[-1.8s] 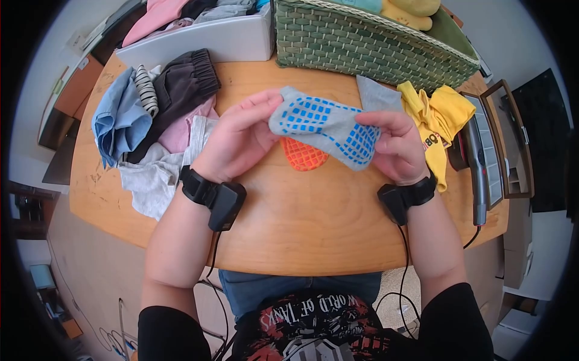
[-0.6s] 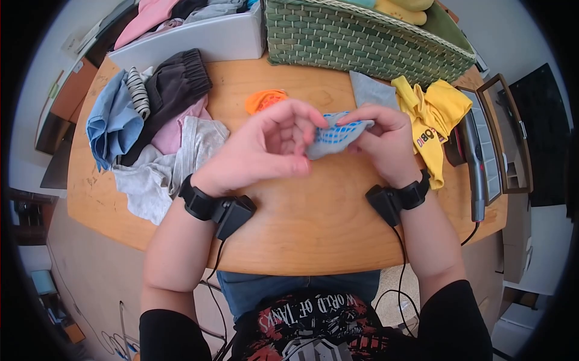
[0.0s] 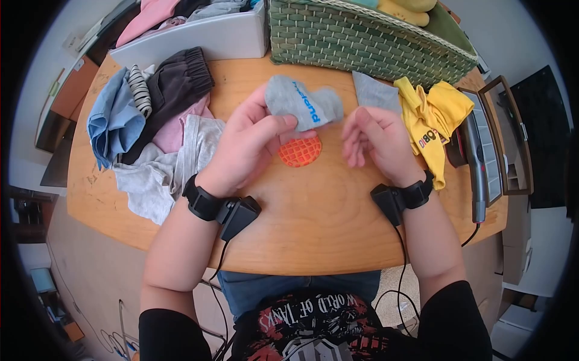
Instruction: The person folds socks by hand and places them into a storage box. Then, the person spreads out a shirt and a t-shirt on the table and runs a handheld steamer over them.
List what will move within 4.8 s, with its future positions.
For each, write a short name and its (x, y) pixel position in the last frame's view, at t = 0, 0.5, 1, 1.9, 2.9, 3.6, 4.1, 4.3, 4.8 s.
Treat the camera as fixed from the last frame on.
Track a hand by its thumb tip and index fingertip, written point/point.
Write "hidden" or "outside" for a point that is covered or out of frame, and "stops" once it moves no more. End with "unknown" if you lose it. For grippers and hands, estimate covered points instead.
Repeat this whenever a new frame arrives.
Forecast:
gray sock with blue grip dots: (303, 103) (341, 122) (324, 119) (317, 110) (316, 111) (321, 112) (320, 115) (319, 111) (339, 111)
left hand: (292, 121)/(303, 88) (326, 170)/(332, 133) (317, 133)/(328, 111) (311, 129)/(324, 108) (310, 122)/(323, 110) (309, 123)/(324, 114) (309, 124)/(324, 118) (314, 129)/(326, 113) (314, 132)/(321, 114)
right hand: (352, 128)/(341, 113) (348, 119)/(346, 88) (353, 111)/(348, 89) (338, 131)/(347, 119) (335, 137)/(336, 117) (335, 136)/(340, 128) (337, 133)/(342, 125) (343, 126)/(350, 100) (361, 115)/(366, 92)

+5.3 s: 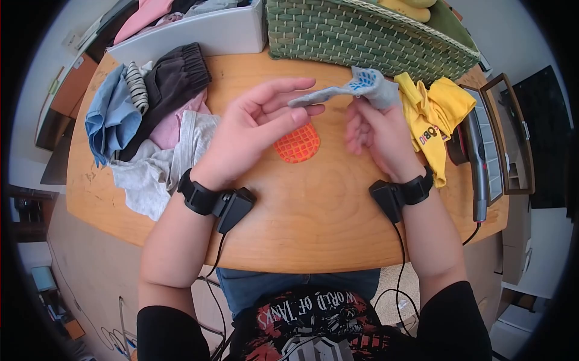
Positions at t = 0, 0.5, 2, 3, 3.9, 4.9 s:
gray sock with blue grip dots: (348, 91) (343, 99) (322, 105) (317, 108) (318, 108) (317, 103)
left hand: (301, 110)/(310, 84) (309, 134)/(321, 122) (315, 121)/(310, 104) (313, 125)/(309, 111) (311, 131)/(310, 103) (312, 135)/(306, 121)
right hand: (358, 103)/(346, 104) (351, 105)/(340, 92) (340, 121)/(339, 110) (336, 122)/(333, 113) (336, 124)/(333, 106) (336, 127)/(336, 113)

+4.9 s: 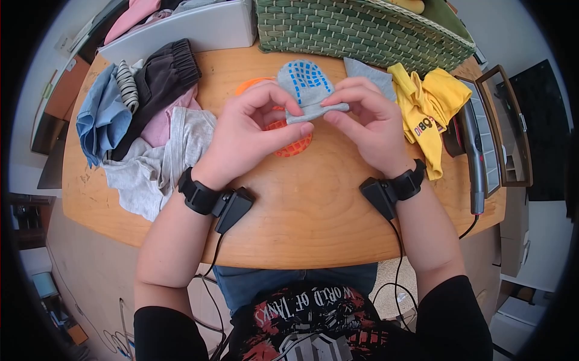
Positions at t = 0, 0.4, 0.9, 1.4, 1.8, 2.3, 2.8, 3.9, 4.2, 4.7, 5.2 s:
gray sock with blue grip dots: (308, 95) (306, 95) (308, 95) (309, 95) (312, 100) (313, 103) (319, 103) (314, 110) (314, 112) (309, 110) (309, 101)
left hand: (303, 127)/(296, 113) (302, 127)/(293, 116) (301, 124)/(301, 102) (303, 122)/(299, 106) (306, 124)/(296, 114) (300, 113)/(295, 102) (302, 112)/(305, 94) (301, 119)/(305, 114) (302, 114)/(304, 104) (306, 118)/(297, 84) (304, 116)/(304, 99)
right hand: (328, 119)/(327, 104) (327, 115)/(324, 100) (325, 122)/(324, 101) (324, 122)/(326, 108) (327, 117)/(335, 100) (331, 115)/(333, 99) (325, 123)/(331, 104) (325, 122)/(331, 104) (326, 120)/(331, 102) (323, 121)/(326, 85) (323, 123)/(331, 81)

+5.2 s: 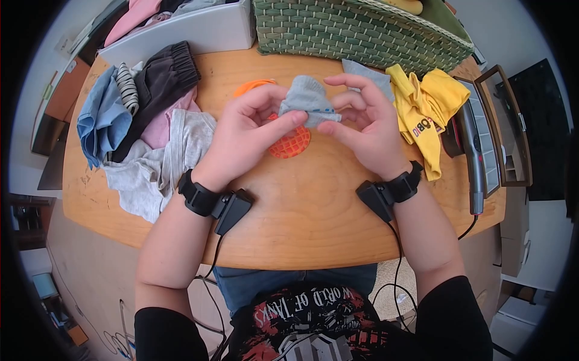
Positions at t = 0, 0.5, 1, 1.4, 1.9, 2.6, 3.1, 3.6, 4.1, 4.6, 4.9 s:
gray sock with blue grip dots: (307, 103) (311, 111) (313, 128) (311, 119) (314, 113) (312, 115) (316, 118) (319, 115) (314, 121) (308, 134) (315, 129)
left hand: (302, 118)/(301, 101) (297, 113)/(296, 108) (300, 125)/(302, 108) (301, 112)/(304, 88) (302, 117)/(308, 106) (304, 122)/(304, 108) (308, 126)/(317, 113) (308, 129)/(311, 111) (298, 118)/(305, 116) (301, 116)/(303, 130) (302, 135)/(310, 129)
right hand: (321, 125)/(328, 83) (336, 106)/(337, 105) (331, 133)/(307, 105) (321, 143)/(313, 91) (314, 136)/(316, 81) (312, 145)/(316, 86) (307, 156)/(315, 85) (312, 150)/(321, 83) (311, 155)/(316, 89) (310, 164)/(308, 101) (313, 159)/(314, 98)

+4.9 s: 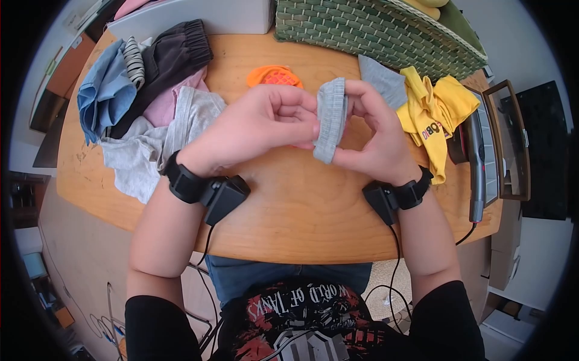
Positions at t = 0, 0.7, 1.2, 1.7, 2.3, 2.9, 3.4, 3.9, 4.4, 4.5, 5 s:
gray sock with blue grip dots: (331, 119) (332, 122) (334, 131) (344, 166) (340, 130) (320, 93) (323, 93) (327, 95) (322, 89) (320, 91) (329, 100)
left hand: (319, 124)/(326, 119) (319, 113)/(327, 119) (327, 124)/(336, 127) (340, 150)/(342, 147) (334, 127)/(343, 117) (310, 92)/(319, 88) (325, 104)/(330, 90) (323, 112)/(331, 95) (316, 100)/(325, 83) (317, 103)/(323, 83) (321, 108)/(320, 83)
right hand: (325, 151)/(333, 88) (325, 159)/(329, 92) (324, 167)/(331, 96) (318, 176)/(321, 101) (318, 148)/(337, 94) (333, 122)/(345, 103) (326, 130)/(344, 101) (327, 133)/(347, 110) (331, 127)/(345, 111) (334, 120)/(348, 105) (346, 109)/(354, 104)

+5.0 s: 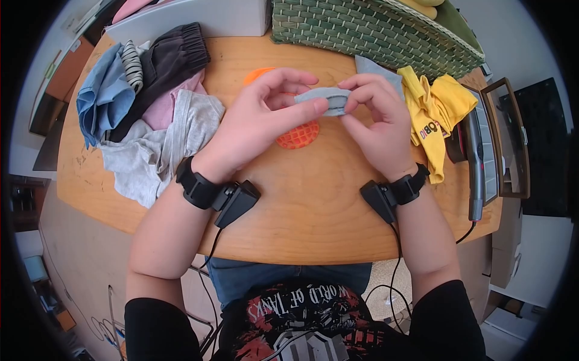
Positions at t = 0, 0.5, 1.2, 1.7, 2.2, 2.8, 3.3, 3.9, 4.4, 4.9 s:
gray sock with blue grip dots: (326, 101) (323, 103) (333, 102) (330, 109) (332, 111) (336, 107) (335, 108) (339, 102) (333, 104) (331, 105)
left hand: (318, 109)/(316, 84) (317, 110)/(315, 90) (310, 110)/(312, 86) (304, 108)/(306, 94) (302, 114)/(311, 99) (304, 110)/(312, 96) (308, 112)/(313, 99) (310, 111)/(313, 97) (308, 111)/(311, 97) (319, 114)/(323, 90)
right hand: (342, 110)/(351, 104) (337, 107)/(345, 85) (327, 117)/(332, 84) (327, 124)/(329, 92) (332, 125)/(333, 93) (333, 120)/(336, 91) (333, 121)/(335, 92) (338, 111)/(336, 84) (332, 117)/(331, 87) (334, 115)/(332, 80)

